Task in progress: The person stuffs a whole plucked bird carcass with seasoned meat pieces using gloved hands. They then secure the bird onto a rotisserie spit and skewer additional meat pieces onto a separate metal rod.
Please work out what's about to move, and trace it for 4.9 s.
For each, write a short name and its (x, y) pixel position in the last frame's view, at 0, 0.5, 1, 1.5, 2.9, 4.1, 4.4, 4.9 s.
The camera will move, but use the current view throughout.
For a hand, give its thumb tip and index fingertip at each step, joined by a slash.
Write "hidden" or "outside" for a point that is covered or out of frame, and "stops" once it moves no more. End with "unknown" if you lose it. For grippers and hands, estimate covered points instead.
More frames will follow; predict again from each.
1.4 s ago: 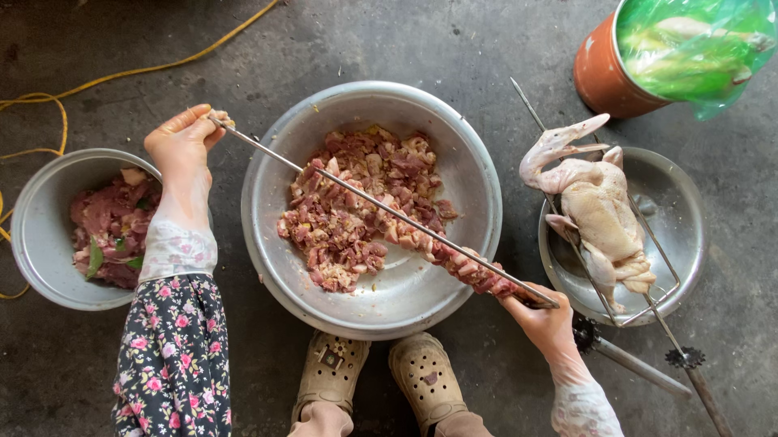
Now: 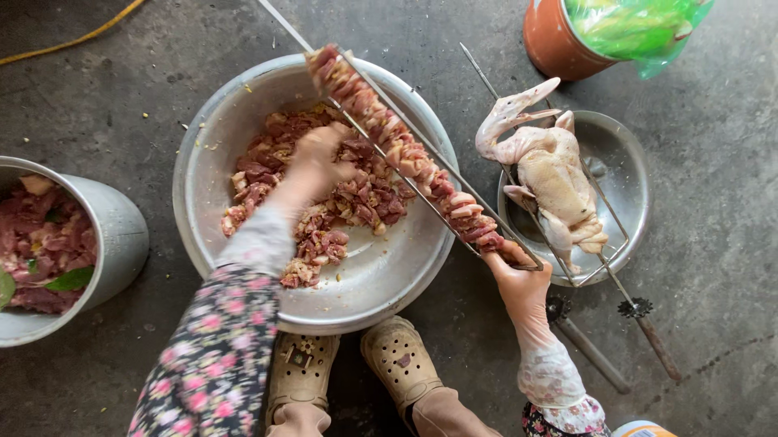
pronged metal spit with meat: (419, 168) (409, 153) (373, 180) (366, 191) (358, 187) stops
seasoned meat piece: hidden hidden hidden hidden (290, 192) (228, 113) (222, 110) hidden
left hand: (354, 166)/(346, 124) (347, 198)/(351, 197) (322, 198)/(297, 168) (305, 272)/(314, 261) (292, 202)/(293, 191) (227, 106)/(230, 99) (224, 102)/(225, 94) (279, 165)/(286, 146)
right hand: (486, 250)/(491, 243) (473, 238)/(476, 232) (430, 232)/(435, 224) (431, 244)/(423, 234) (430, 238)/(420, 230) (428, 246)/(418, 237) stops

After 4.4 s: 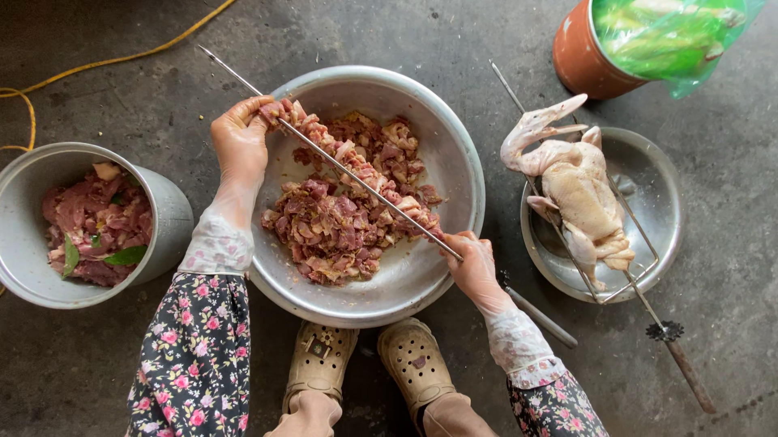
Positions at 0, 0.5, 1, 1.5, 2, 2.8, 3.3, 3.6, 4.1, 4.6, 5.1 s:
dark red meat piece: hidden hidden (305, 193) (292, 180) (285, 166) (263, 107) (263, 105) (272, 111) (279, 121) hidden hidden
left hand: (272, 106)/(273, 100) (314, 163)/(322, 147) (292, 197)/(294, 188) (289, 173)/(293, 166) (294, 174)/(289, 151) (265, 114)/(265, 98) (256, 112)/(265, 97) (265, 113)/(276, 103) (272, 110)/(287, 109) (314, 167)/(327, 148) (310, 195)/(315, 196)

